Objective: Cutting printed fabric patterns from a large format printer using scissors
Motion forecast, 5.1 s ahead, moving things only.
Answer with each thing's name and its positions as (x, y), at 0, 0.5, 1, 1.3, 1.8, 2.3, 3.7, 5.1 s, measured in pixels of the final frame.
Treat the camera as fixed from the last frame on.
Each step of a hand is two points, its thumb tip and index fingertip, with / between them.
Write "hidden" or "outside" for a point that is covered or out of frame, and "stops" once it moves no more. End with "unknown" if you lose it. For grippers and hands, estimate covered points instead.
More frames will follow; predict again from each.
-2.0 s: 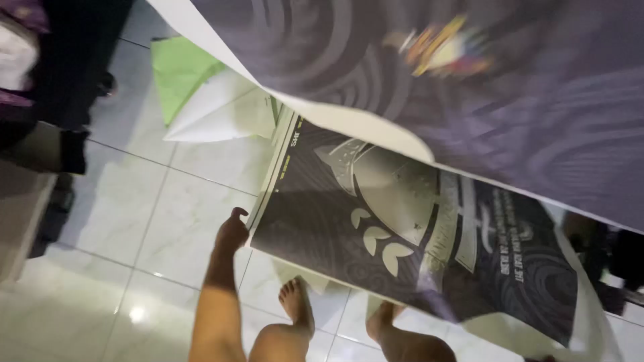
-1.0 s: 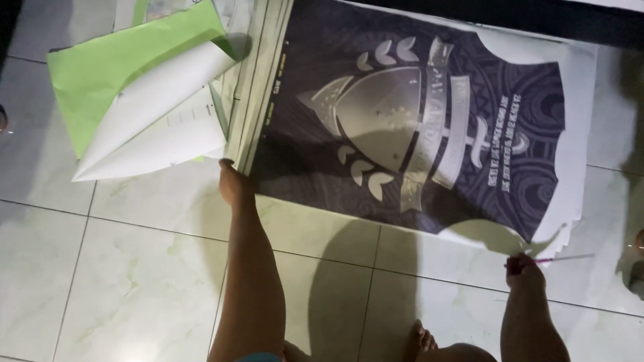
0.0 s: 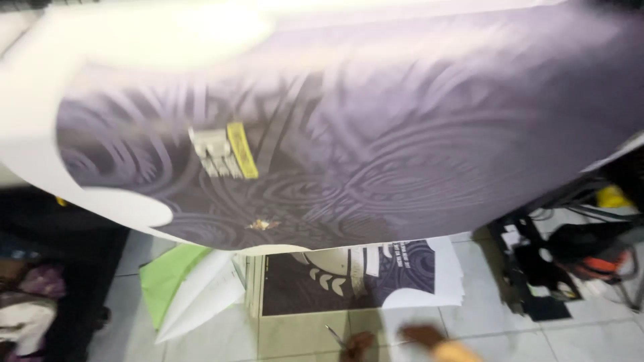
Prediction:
pink-handled scissors: (344, 345) (232, 346) outside outside outside outside outside outside
long purple patterned printed sheet: (322, 146) (345, 85) (320, 109) (338, 120) (339, 121) (339, 119) (320, 132) (338, 126)
left hand: (365, 321)/(368, 312) (231, 313)/(224, 292) outside outside outside outside outside outside
right hand: (410, 325)/(406, 321) outside outside/(643, 119) outside outside (620, 137)/(632, 133) (641, 127)/(641, 130) (634, 129)/(632, 127)

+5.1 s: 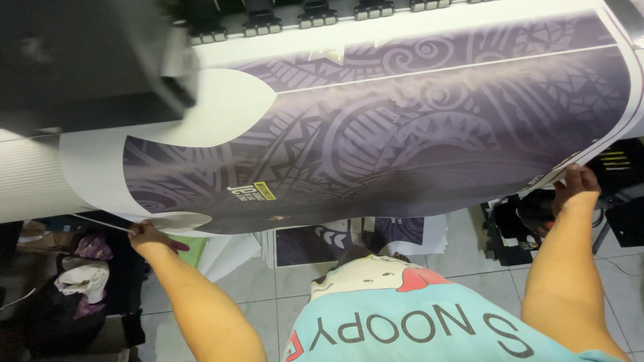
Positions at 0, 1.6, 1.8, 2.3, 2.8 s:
pink-handled scissors: (139, 233) (145, 229) (142, 227) (144, 227) (126, 229)
left hand: (142, 219)/(141, 221) (146, 218)/(146, 219) (147, 217)/(147, 218) (148, 216)/(149, 217) (140, 216)/(129, 201)
right hand: (572, 163)/(572, 160) (564, 163)/(563, 163) (562, 161)/(559, 160) (564, 158)/(561, 162) (603, 145)/(599, 139)

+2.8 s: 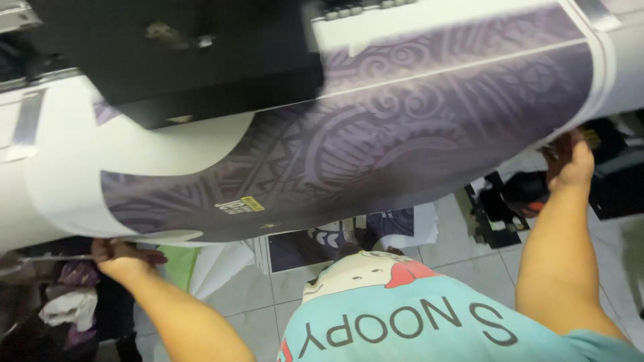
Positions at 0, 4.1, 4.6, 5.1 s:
pink-handled scissors: (106, 257) outside (40, 294) (100, 233)
long purple patterned printed sheet: (337, 151) (346, 141) (341, 144) (333, 147)
left hand: (119, 243)/(107, 228) outside (56, 253)/(42, 256) (102, 220)/(84, 216)
right hand: (571, 136)/(567, 130) (510, 117)/(514, 110) unknown

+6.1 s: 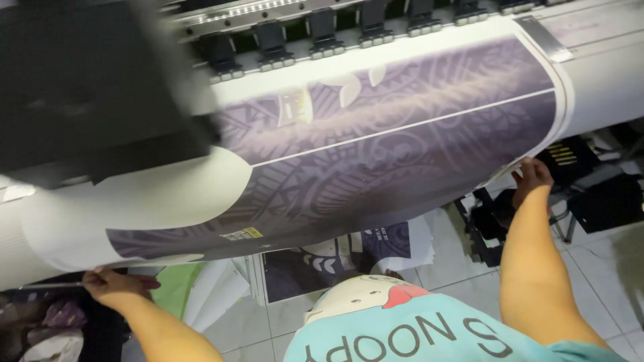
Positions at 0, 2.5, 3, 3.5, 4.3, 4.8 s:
pink-handled scissors: (96, 285) hidden hidden (132, 277) (121, 283) (123, 282)
long purple patterned printed sheet: (327, 181) (325, 169) (331, 170) (336, 186) (346, 184) (351, 182)
right hand: (526, 158)/(529, 161) (537, 142)/(538, 144) (536, 144)/(539, 145) (544, 149)/(546, 149) (526, 166)/(526, 153) (533, 152)/(536, 146)

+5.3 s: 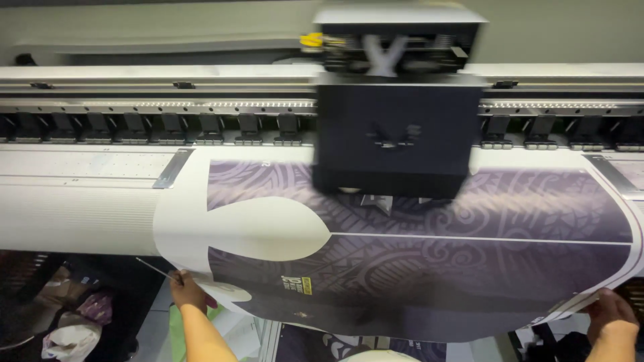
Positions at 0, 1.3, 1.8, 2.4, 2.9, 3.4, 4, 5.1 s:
long purple patterned printed sheet: (397, 256) (391, 252) (392, 251) (388, 253) (390, 253) (386, 255) (391, 255) (383, 248)
right hand: (607, 287)/(600, 288) (587, 299)/(586, 291) (596, 292)/(600, 295) (601, 293)/(602, 294) (597, 294)/(597, 296) (597, 291)/(594, 293) (593, 290)/(594, 291) (602, 275)/(603, 277)

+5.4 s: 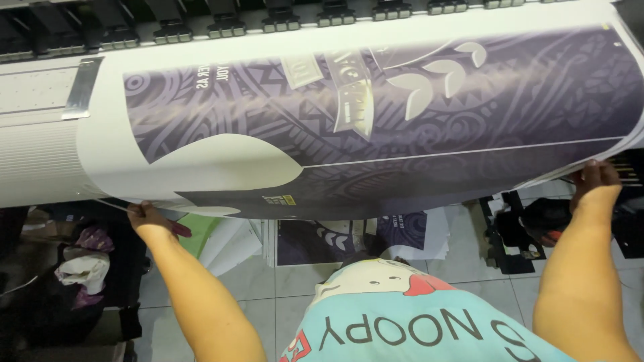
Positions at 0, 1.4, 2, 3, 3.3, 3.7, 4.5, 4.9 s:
pink-handled scissors: (141, 213) (145, 214) (148, 212) (149, 214) stops
right hand: (593, 158)/(596, 162) (591, 161)/(593, 162) (593, 160)/(594, 161) (588, 161)/(590, 163) (583, 161)/(584, 163) (582, 162)/(584, 164) (578, 164)/(577, 166) (577, 164)/(577, 165)

